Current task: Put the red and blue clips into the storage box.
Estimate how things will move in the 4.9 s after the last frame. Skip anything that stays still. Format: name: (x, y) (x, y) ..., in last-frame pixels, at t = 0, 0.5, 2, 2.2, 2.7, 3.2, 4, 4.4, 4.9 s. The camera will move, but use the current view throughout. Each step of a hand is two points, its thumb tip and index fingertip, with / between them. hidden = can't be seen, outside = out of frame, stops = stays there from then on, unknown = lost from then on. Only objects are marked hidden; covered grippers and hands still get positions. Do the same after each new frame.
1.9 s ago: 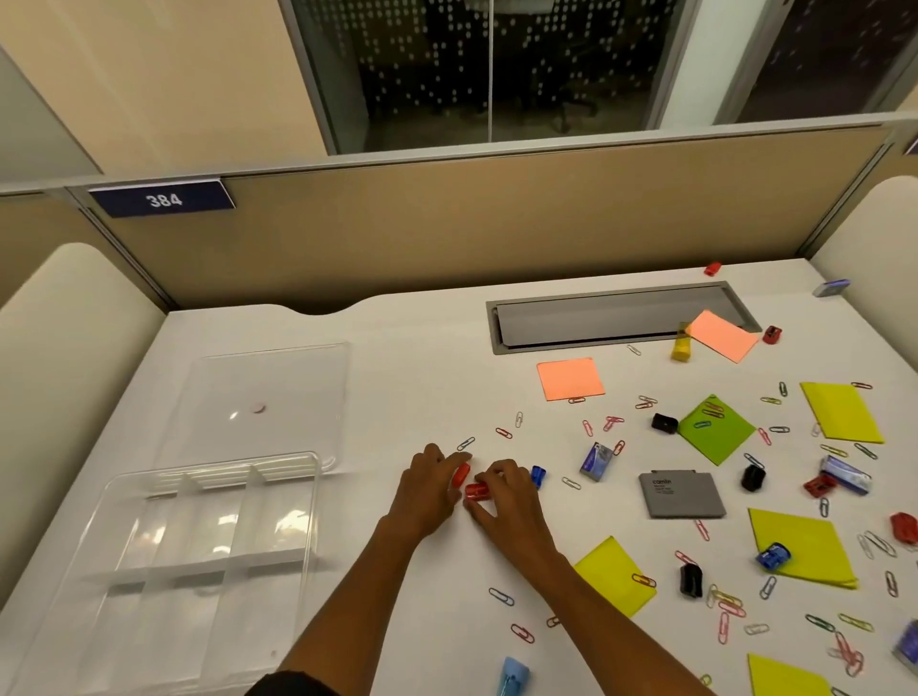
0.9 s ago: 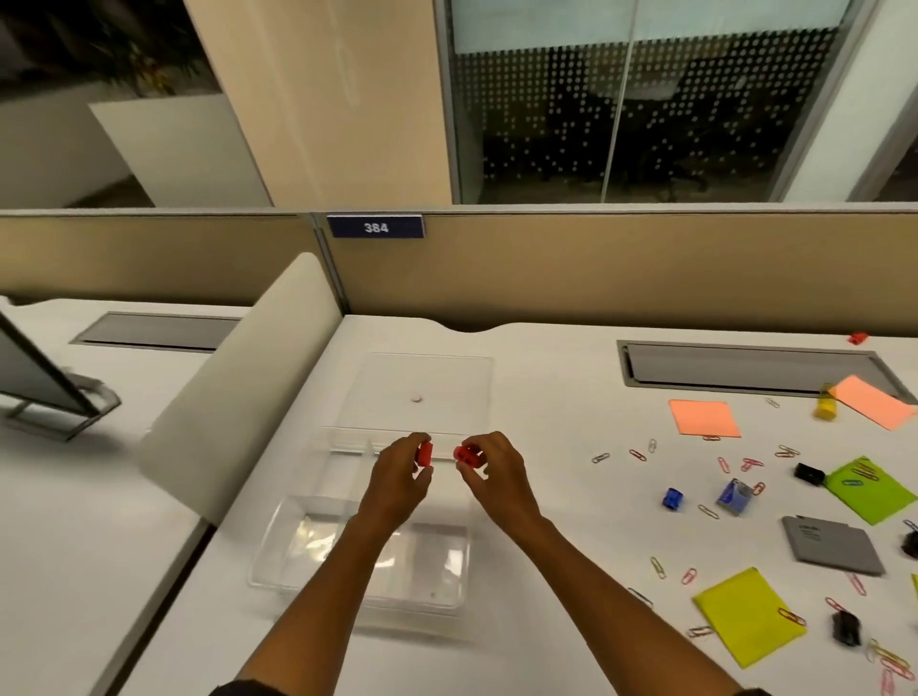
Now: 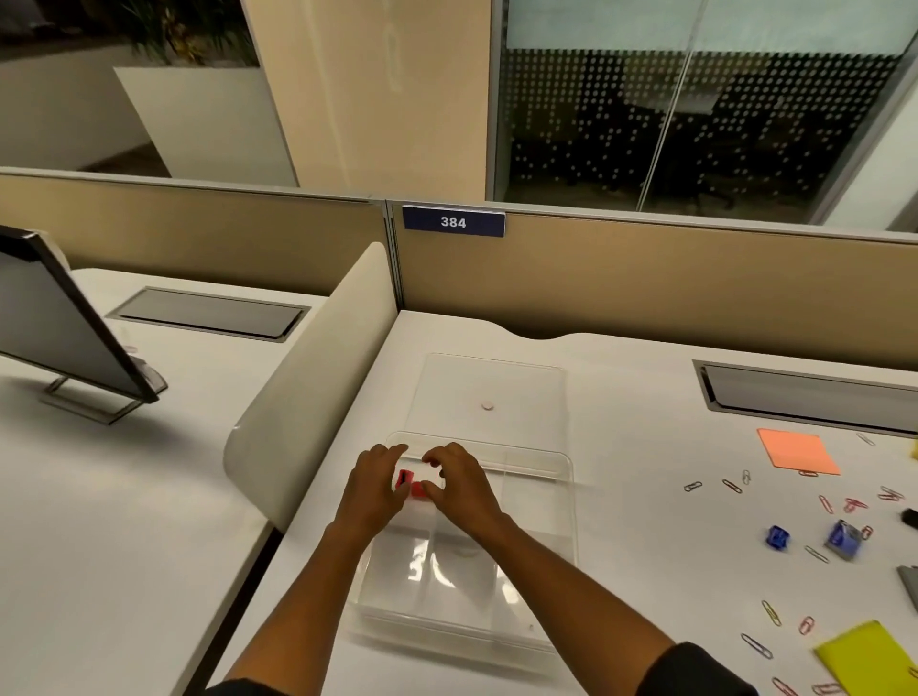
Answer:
blue pencil sharpener: (777, 538) (777, 538) (787, 563) (786, 570) (820, 592) (888, 570) outside outside outside
black pencil sharpener: (911, 518) (911, 518) (911, 518) (911, 518) (911, 518) (911, 518) outside (900, 527) (909, 543)
left hand: (413, 476)/(404, 444) (507, 472)/(506, 441) (785, 561)/(794, 564) (793, 582)/(801, 559) (836, 622)/(843, 590) (899, 587)/(911, 562) outside (916, 523)/outside outside
right hand: (420, 481)/(423, 457) (563, 478)/(566, 457) outside outside outside outside outside outside outside

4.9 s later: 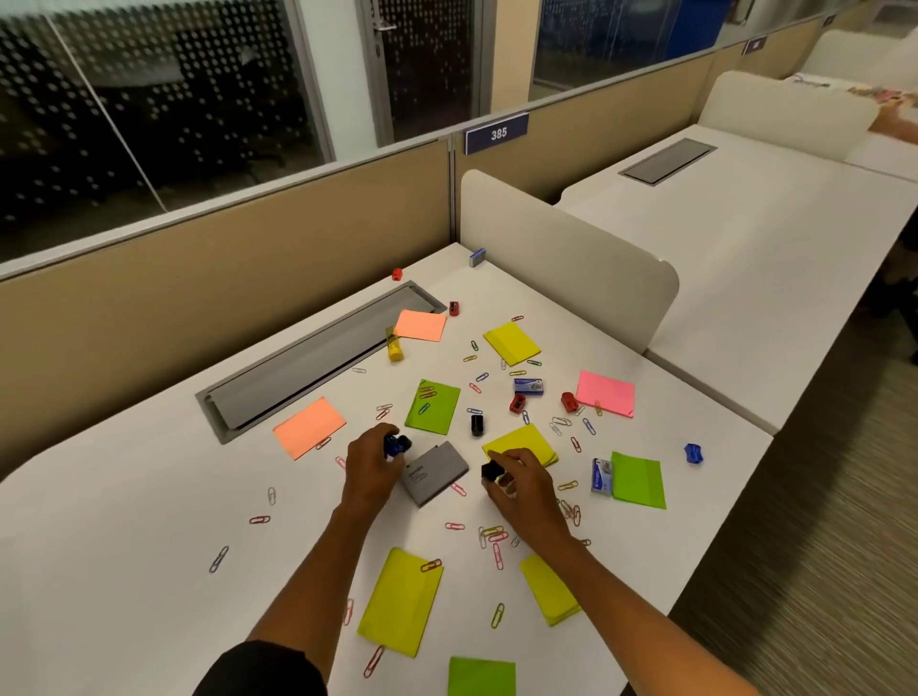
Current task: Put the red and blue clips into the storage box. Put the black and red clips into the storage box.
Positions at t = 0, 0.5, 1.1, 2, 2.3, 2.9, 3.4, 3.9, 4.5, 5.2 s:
blue pencil sharpener: (392, 445) (272, 548) outside hidden hidden hidden hidden hidden hidden hidden
black pencil sharpener: (491, 471) (349, 527) outside outside hidden hidden hidden hidden hidden hidden
blue pencil sharpener: (503, 481) (365, 532) outside hidden hidden hidden hidden hidden hidden hidden
black pencil sharpener: (403, 443) (291, 537) outside hidden hidden hidden hidden hidden hidden hidden
left hand: (401, 459)/(398, 434) (287, 561)/(282, 530) outside outside outside outside (230, 646)/(224, 607) (398, 512)/(392, 478) (481, 451)/(477, 417) (481, 435)/(485, 422)
right hand: (485, 479)/(489, 452) (342, 542)/(343, 508) outside outside outside outside/(101, 667) (321, 608)/(340, 555) (473, 492)/(482, 458) (523, 428)/(520, 403) (518, 415)/(516, 409)

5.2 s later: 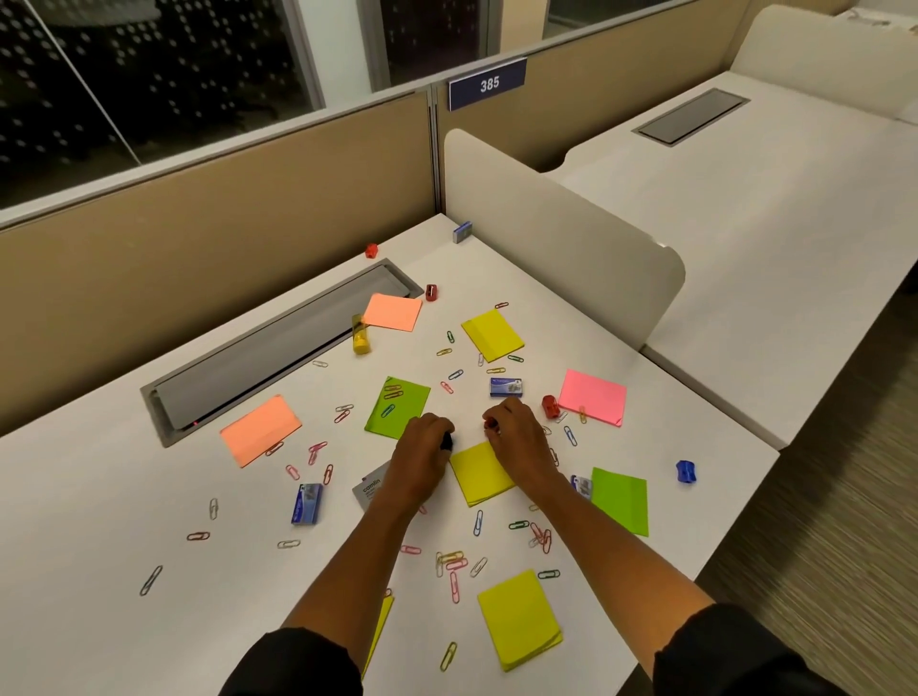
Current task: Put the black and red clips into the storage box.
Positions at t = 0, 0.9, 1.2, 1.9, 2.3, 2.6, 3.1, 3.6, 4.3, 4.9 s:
black pencil sharpener: (446, 441) (452, 447) (448, 445) (563, 460) (655, 471) (684, 477) (692, 478) (650, 477) (482, 483) (137, 631)
red pencil sharpener: (491, 423) (540, 410) (575, 420) (668, 445) (747, 506) (756, 521) (765, 530) (720, 491) (553, 453) (230, 566)
red pencil sharpener: (551, 406) hidden hidden (673, 454) (753, 516) (763, 531) (774, 543) (729, 501) (560, 464) (232, 579)
blue pencil sharpener: (686, 471) (686, 471) (686, 471) (686, 471) (686, 471) (687, 473) (665, 476) (643, 480) (482, 484) (151, 626)
left hand: (446, 446)/(451, 431) (456, 456)/(458, 430) (451, 456)/(454, 431) (560, 478)/(573, 454) (652, 485)/(667, 455) (684, 487)/(697, 468) (697, 478)/(701, 471) (650, 484)/(662, 468) (491, 495)/(494, 473) (141, 652)/(135, 612)
right hand: (490, 422)/(489, 414) (540, 408)/(545, 380) (549, 412)/(539, 400) (672, 455)/(668, 435) (745, 514)/(748, 488) (750, 524)/(755, 501) (758, 537)/(766, 511) (715, 497)/(720, 472) (550, 464)/(546, 445) (220, 582)/(209, 563)

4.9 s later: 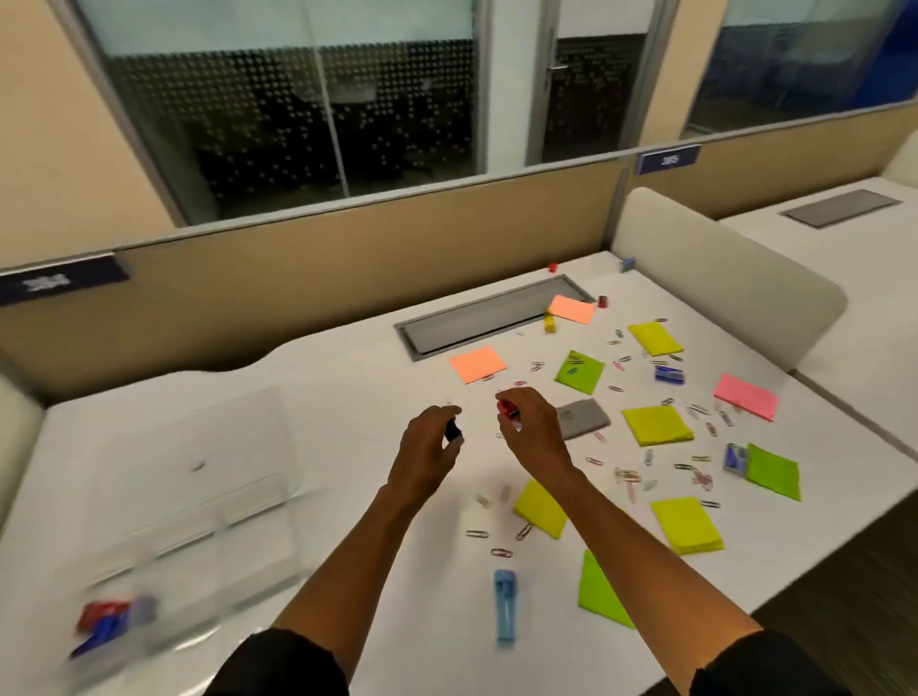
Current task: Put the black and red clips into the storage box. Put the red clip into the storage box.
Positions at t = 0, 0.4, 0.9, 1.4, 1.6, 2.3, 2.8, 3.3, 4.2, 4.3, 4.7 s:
black pencil sharpener: (452, 429) (284, 486) (103, 593) (49, 619) hidden hidden hidden hidden hidden hidden hidden
red pencil sharpener: (506, 409) (336, 462) (169, 551) (85, 583) (81, 609) hidden hidden hidden hidden hidden hidden
red pencil sharpener: (512, 413) (344, 467) (178, 553) (93, 585) hidden hidden hidden hidden hidden hidden hidden
blue pencil sharpener: (452, 433) (291, 488) (117, 592) (65, 620) (62, 620) (74, 620) (74, 620) hidden hidden hidden hidden
left hand: (459, 437)/(460, 412) (292, 493)/(290, 467) (119, 596)/(107, 567) (72, 618)/(51, 588) (71, 602)/(51, 576) (243, 495)/(235, 473) (416, 494)/(414, 470) (494, 515)/(492, 489) (650, 517)/(631, 471) (649, 497)/(631, 456) (630, 434)/(613, 402)
right hand: (504, 414)/(499, 400) (329, 472)/(322, 455) (160, 567)/(152, 544) (69, 601)/(62, 574) (56, 585)/(61, 555) (291, 480)/(295, 454) (472, 489)/(478, 464) (588, 513)/(591, 486) (707, 516)/(729, 471) (702, 499)/(723, 457) (673, 429)/(692, 395)

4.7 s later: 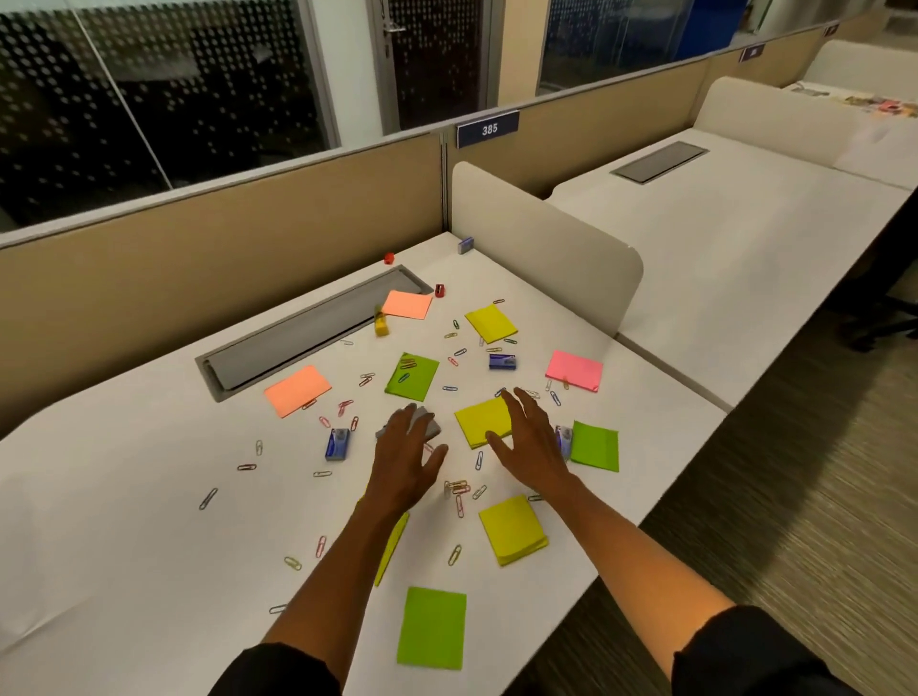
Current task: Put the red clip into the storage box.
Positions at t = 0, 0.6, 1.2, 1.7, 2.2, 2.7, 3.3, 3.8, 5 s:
bright red pencil sharpener: (389, 258) (389, 258) (389, 258) (389, 258) (389, 258) hidden hidden (401, 281) (388, 414)
dark red pencil sharpener: (439, 290) (439, 290) (439, 290) (440, 290) (441, 288) (441, 287) (441, 287) (441, 290) (427, 379)
left hand: (444, 449)/(429, 415) (425, 393)/(408, 372) (437, 320)/(422, 306) (418, 284)/(406, 269) (404, 265)/(392, 243) (399, 262)/(393, 246) (394, 260)/(393, 260) (407, 279)/(405, 272) (399, 425)/(394, 399)
right hand: (489, 432)/(506, 391) (463, 358)/(470, 327) (449, 304)/(454, 281) (440, 295)/(443, 282) (440, 293)/(444, 280) (441, 291)/(443, 282) (440, 291)/(444, 283) (440, 295)/(444, 283) (430, 395)/(425, 374)

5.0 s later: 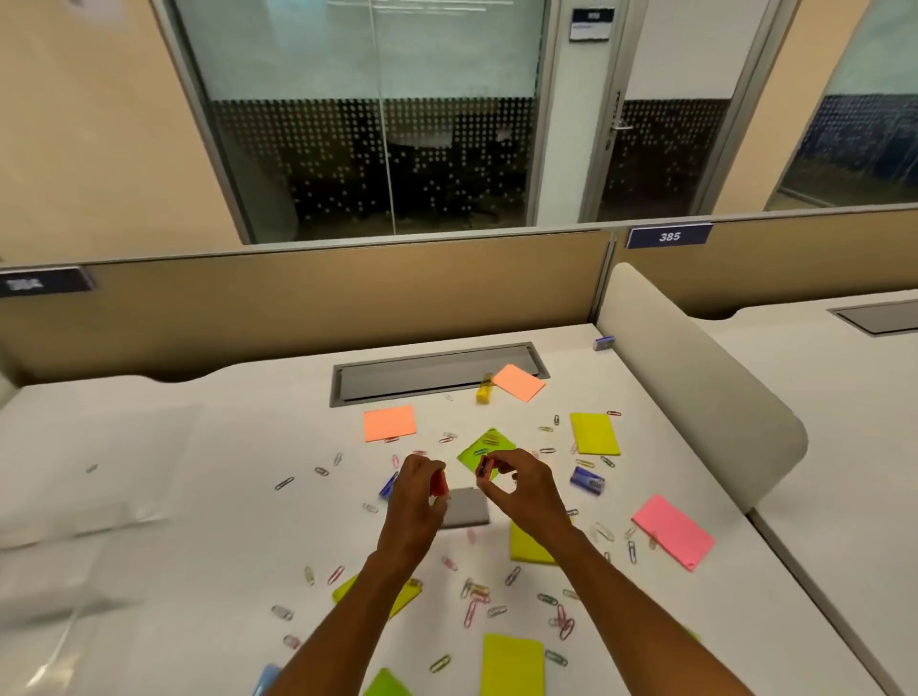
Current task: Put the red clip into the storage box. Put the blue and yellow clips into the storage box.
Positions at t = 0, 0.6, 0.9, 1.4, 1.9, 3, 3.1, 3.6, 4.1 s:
bright red pencil sharpener: (438, 484) (172, 623) (1, 669) outside outside hidden hidden hidden hidden
dark red pencil sharpener: (485, 466) (215, 597) (48, 635) outside outside hidden hidden hidden hidden
left hand: (441, 500)/(446, 472) (174, 646)/(175, 608) (10, 685)/(4, 648) outside outside outside outside (125, 612)/(132, 574) outside/(262, 631)
right hand: (481, 484)/(486, 461) (214, 623)/(222, 588) (46, 663)/(54, 619) outside outside (36, 556)/(54, 525) (62, 560)/(85, 529) (185, 615)/(208, 583) (307, 645)/(325, 615)

